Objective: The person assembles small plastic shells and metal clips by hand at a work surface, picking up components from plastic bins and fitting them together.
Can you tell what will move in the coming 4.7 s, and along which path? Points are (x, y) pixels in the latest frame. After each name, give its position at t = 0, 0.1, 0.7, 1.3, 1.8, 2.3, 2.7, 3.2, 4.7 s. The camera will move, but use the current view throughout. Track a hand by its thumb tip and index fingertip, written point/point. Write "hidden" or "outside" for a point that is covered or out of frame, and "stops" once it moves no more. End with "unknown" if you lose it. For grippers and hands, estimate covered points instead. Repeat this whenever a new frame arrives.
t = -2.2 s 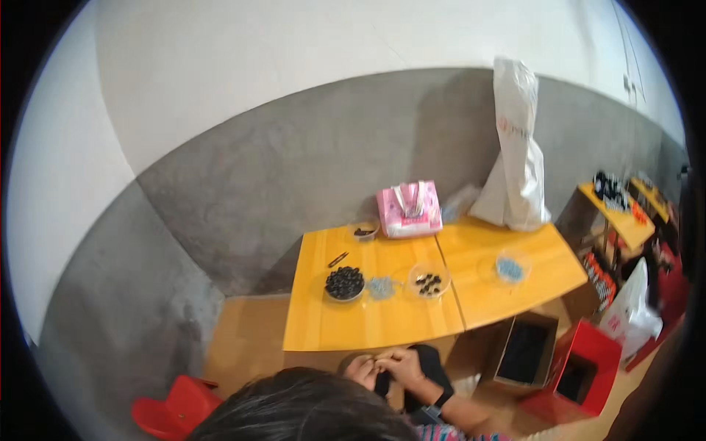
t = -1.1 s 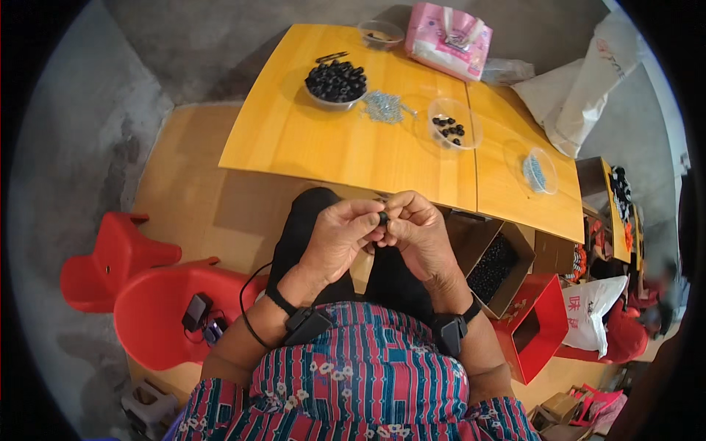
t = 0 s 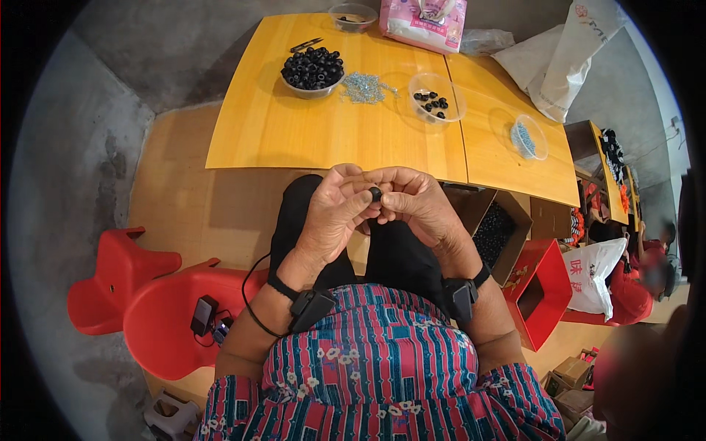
right hand: (383, 196)/(368, 178) (382, 194)/(367, 184) (378, 200)/(365, 190) (376, 200)/(365, 190) (376, 197)/(363, 186) (374, 197)/(365, 184) (381, 191)/(382, 183) (382, 187)/(387, 185) (379, 182)/(379, 183)

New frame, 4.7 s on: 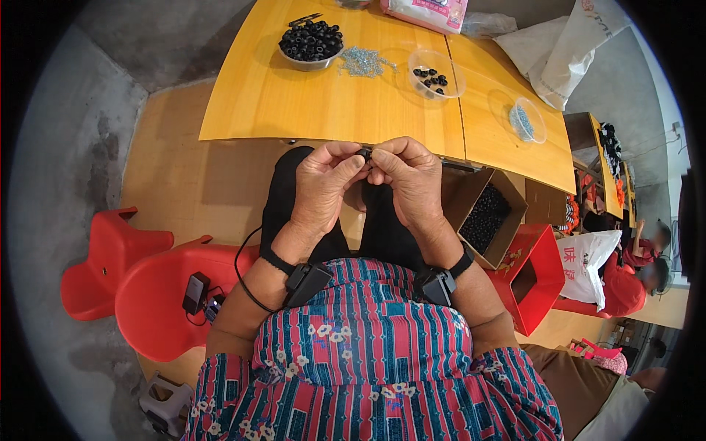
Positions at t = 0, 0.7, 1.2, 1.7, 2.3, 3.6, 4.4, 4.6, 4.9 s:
left hand: (356, 159)/(355, 148) (360, 162)/(361, 132) (360, 159)/(366, 139) (377, 172)/(376, 152) (379, 168)/(380, 150) (355, 158)/(362, 147) (358, 161)/(365, 148) (360, 159)/(366, 148) (360, 156)/(365, 145)
right hand: (377, 153)/(377, 154) (375, 166)/(357, 156) (374, 162)/(364, 162) (366, 165)/(358, 158) (372, 161)/(363, 151) (376, 163)/(373, 150) (380, 161)/(378, 156) (381, 160)/(380, 154) (384, 155)/(384, 150)

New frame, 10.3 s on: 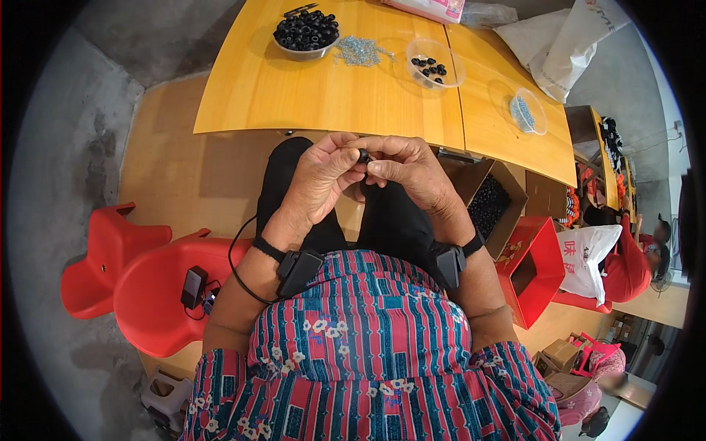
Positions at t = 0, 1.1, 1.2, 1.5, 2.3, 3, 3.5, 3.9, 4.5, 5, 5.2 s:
small round black plastic shell assembly: (363, 157) (360, 150) (359, 148) (357, 142) (360, 143) (358, 153) (360, 156) (359, 148) (367, 145) (363, 150) (362, 152)
left hand: (354, 153)/(358, 143) (349, 148)/(351, 135) (349, 148)/(350, 134) (347, 141)/(347, 126) (348, 142)/(350, 133) (350, 149)/(350, 124) (353, 153)/(354, 134) (348, 144)/(358, 136) (350, 144)/(357, 138) (351, 146)/(351, 135) (351, 148)/(350, 134)
right hand: (367, 166)/(354, 147) (366, 161)/(360, 145) (366, 160)/(361, 143) (365, 152)/(366, 142) (370, 151)/(370, 137) (369, 157)/(357, 135) (366, 164)/(351, 152) (365, 154)/(358, 137) (377, 148)/(374, 144) (375, 148)/(362, 139) (371, 149)/(356, 145)

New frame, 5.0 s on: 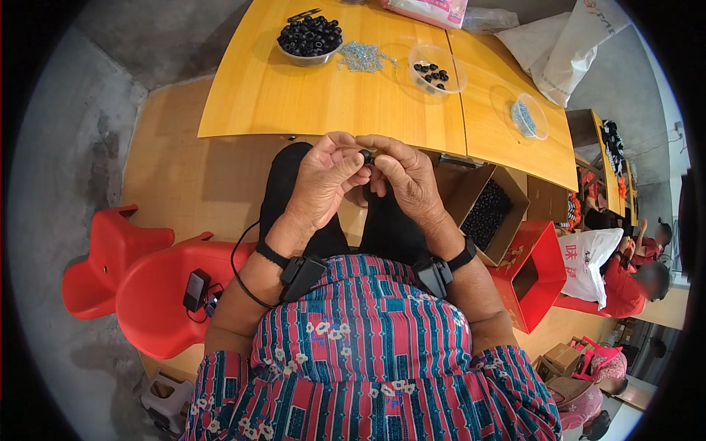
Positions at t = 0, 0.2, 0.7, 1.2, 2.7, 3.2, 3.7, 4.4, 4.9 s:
right hand: (378, 154)/(365, 145) (374, 156)/(359, 152) (370, 163)/(364, 156) (364, 171)/(358, 157) (375, 161)/(373, 149) (375, 161)/(375, 151) (374, 162)/(371, 152) (368, 177)/(354, 166) (361, 169)/(356, 151)

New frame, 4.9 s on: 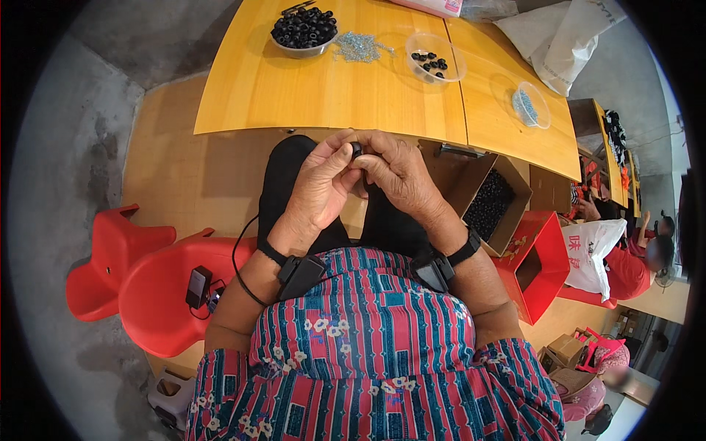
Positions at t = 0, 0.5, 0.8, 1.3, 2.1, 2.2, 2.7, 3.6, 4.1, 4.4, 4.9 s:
left hand: (345, 148)/(359, 134) (343, 151)/(355, 135) (347, 147)/(357, 133) (343, 143)/(352, 136) (342, 146)/(346, 143) (343, 145)/(345, 142) stops
right hand: (358, 159)/(352, 142) (362, 161)/(352, 152) (365, 157)/(357, 144) (363, 156)/(367, 143) (373, 152)/(367, 138) (372, 152)/(366, 138) (371, 153)/(366, 139) (371, 152)/(369, 137) stops

